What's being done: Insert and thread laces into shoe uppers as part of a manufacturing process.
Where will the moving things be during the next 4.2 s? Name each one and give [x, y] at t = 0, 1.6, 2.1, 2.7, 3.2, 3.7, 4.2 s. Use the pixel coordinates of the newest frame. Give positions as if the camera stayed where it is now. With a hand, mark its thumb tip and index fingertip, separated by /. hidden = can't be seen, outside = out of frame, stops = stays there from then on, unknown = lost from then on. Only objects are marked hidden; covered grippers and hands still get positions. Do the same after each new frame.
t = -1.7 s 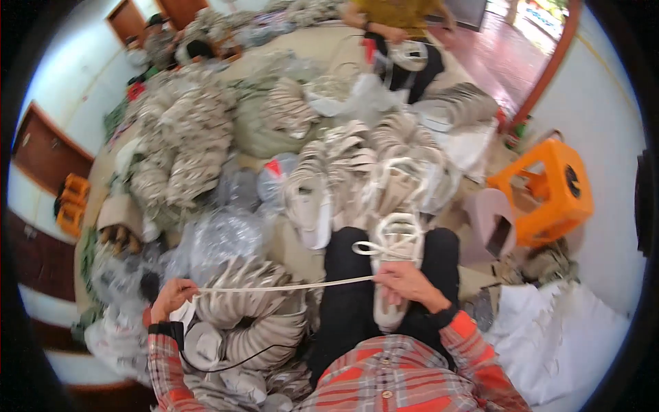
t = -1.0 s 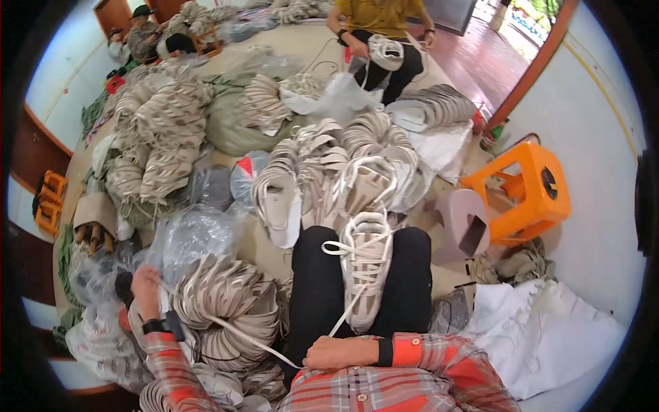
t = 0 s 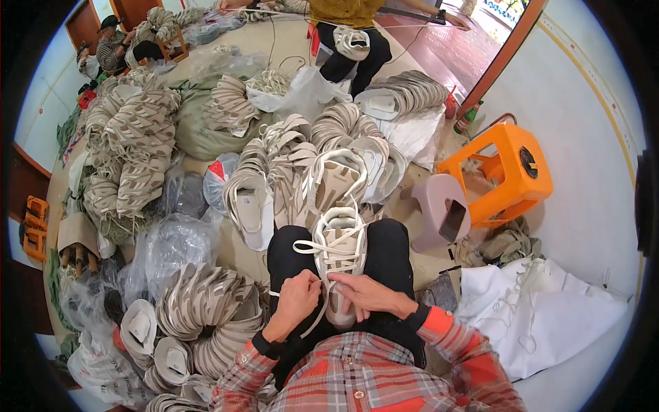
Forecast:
flat cream shoelace: [314, 321] [314, 297] [327, 274] [438, 264] [402, 269] [395, 256] [399, 261]
left hand: [317, 282]/[315, 283] [339, 293]/[332, 289] [327, 283]/[323, 277] [329, 294]/[329, 292] [327, 280]/[324, 272] [341, 279]/[343, 264] [339, 274]/[352, 264]
right hand: [340, 293]/[330, 276] [357, 278]/[359, 270] [344, 243]/[339, 238] [568, 223]/[567, 226] [468, 235]/[463, 229] [366, 281]/[366, 273] [362, 279]/[364, 273]

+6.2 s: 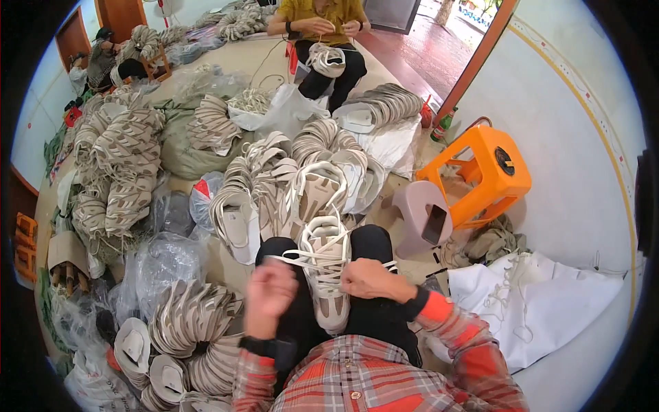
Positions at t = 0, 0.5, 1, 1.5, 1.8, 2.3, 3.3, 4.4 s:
flat cream shoelace: [335, 270] [200, 290] [299, 334] [303, 324] [302, 322] [296, 330] [408, 249] [176, 297]
left hand: [270, 266]/[271, 265] [48, 283]/[46, 273] [275, 279]/[278, 274] [309, 275]/[305, 272] [304, 273]/[301, 277] [308, 273]/[305, 274] [310, 293]/[311, 293] unknown
right hand: [342, 289]/[350, 284] [336, 272]/[334, 268] [309, 301]/[307, 292] [323, 293]/[318, 272] [325, 294]/[317, 269] [318, 275]/[313, 266] [518, 208]/[516, 209] [500, 153]/[475, 142]

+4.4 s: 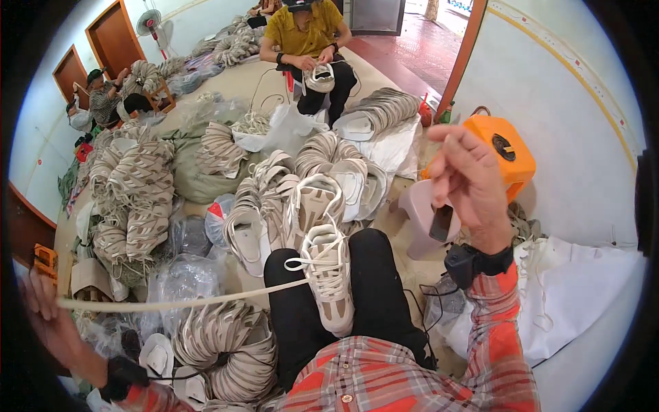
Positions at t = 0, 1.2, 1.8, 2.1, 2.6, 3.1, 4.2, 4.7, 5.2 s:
flat cream shoelace: [191, 302] [303, 279] [287, 295] [354, 265] [317, 279] [427, 264] [385, 285] [364, 335] [343, 286]
left hand: [37, 301]/[31, 274] [319, 276]/[317, 274] [325, 272]/[319, 257] [307, 284]/[304, 282] [296, 304]/[297, 308] [333, 274]/[338, 262] [330, 274]/[337, 267] [336, 269]/[333, 269] [295, 268]/[293, 276]
right hand: [464, 140]/[439, 134] [384, 255]/[377, 257] [339, 276]/[333, 264] [409, 253]/[405, 245] [360, 266]/[362, 266] [510, 245]/[509, 246] [354, 273]/[353, 267] [353, 277]/[351, 271] [352, 294]/[358, 292]

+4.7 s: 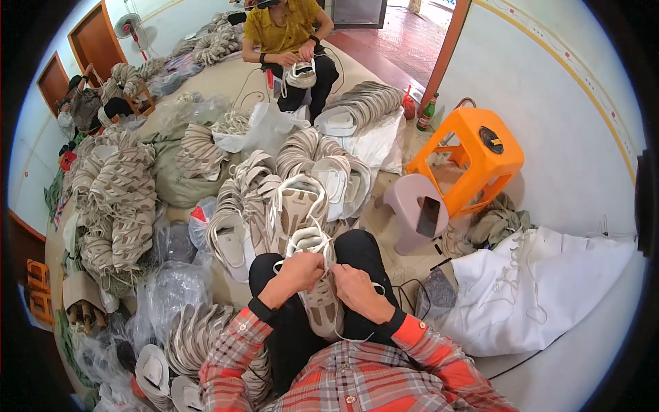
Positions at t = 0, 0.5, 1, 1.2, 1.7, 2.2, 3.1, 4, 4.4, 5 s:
beige and white sneaker upper: [316, 282] [315, 283] [318, 282] [311, 285] [315, 279] [317, 267] [326, 278] [317, 282] [319, 282] [315, 286]
flat cream shoelace: [355, 338] [329, 291] [209, 281] [219, 280] [296, 261] [278, 281] hidden [305, 324] [308, 319] [274, 282]
left hand: [321, 273]/[319, 274] [279, 276]/[278, 284] [94, 285]/[97, 293] [133, 293]/[132, 287] [291, 277]/[289, 272] [254, 290]/[251, 287] [216, 274]/[219, 270] [296, 277]/[292, 278] [297, 275]/[296, 280] [253, 296]/[253, 280]
right hand: [339, 280]/[337, 274] [340, 299]/[346, 296] [336, 269]/[337, 266] [335, 268]/[335, 266] [338, 266]/[339, 268] [305, 273]/[312, 276] [290, 365]/[290, 357] [306, 277]/[300, 275] [305, 272]/[303, 274] [305, 242]/[303, 245]

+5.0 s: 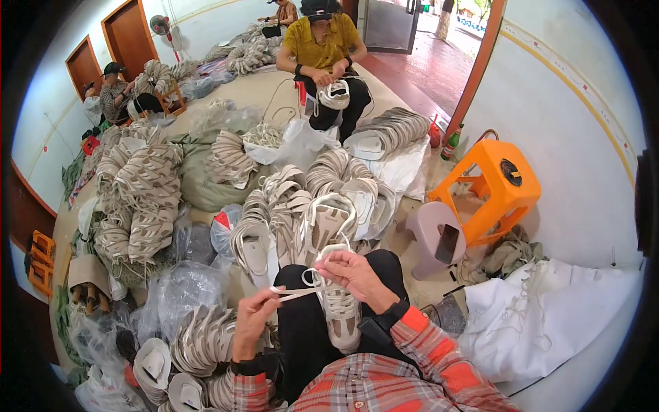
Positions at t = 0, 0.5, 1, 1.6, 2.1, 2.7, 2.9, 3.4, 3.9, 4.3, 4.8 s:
flat cream shoelace: [299, 293] [405, 250] [439, 252] [372, 330] [365, 328] [366, 329] [363, 327] [341, 287] [308, 277] [307, 282] [347, 277]
left hand: [276, 304]/[278, 288] [322, 289]/[321, 279] [359, 285]/[362, 279] [340, 287]/[342, 279] [336, 283]/[336, 278] [344, 278]/[347, 275] [336, 270]/[335, 266] [309, 264]/[310, 269] [255, 278]/[255, 278] [258, 287]/[256, 283] [342, 265]/[335, 264]
right hand: [333, 257]/[330, 259] [501, 202]/[499, 201] [514, 211]/[511, 211] [371, 281]/[369, 276] [361, 280]/[362, 278] [357, 281]/[358, 273] [349, 290]/[352, 282] [361, 295]/[366, 291] [370, 303]/[372, 300] [362, 291]/[362, 284] [346, 307]/[347, 300]

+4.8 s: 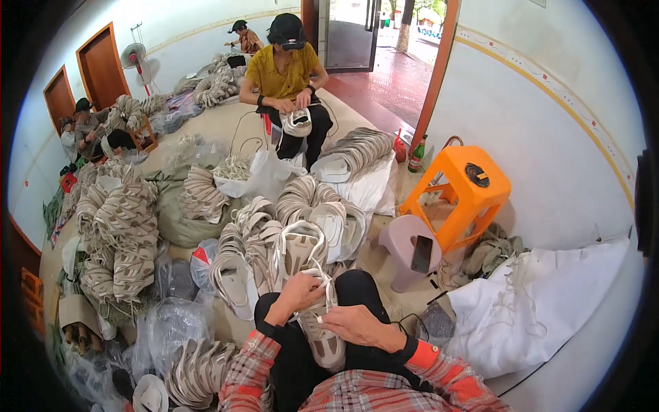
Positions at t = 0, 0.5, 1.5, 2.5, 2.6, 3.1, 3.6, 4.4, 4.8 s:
beige and white sneaker upper: [320, 319] [318, 322] [327, 315] [261, 312] [263, 312] [260, 279] [258, 284] stops
flat cream shoelace: [327, 299] [301, 281] [325, 305] hidden hidden hidden hidden hidden hidden
left hand: [321, 287]/[315, 287] [296, 277]/[301, 278] [277, 293]/[275, 285] [267, 295]/[271, 271] [265, 292]/[271, 268] [245, 279]/[241, 264] [287, 300]/[291, 303] [310, 315]/[308, 302] [301, 320]/[296, 305]
right hand: [328, 326]/[328, 320] [308, 272]/[304, 269] [318, 288]/[315, 281] [309, 301]/[306, 292] [314, 295]/[313, 287] [324, 291]/[322, 284] [322, 290]/[321, 285] [320, 284]/[323, 283] [307, 305]/[306, 296]

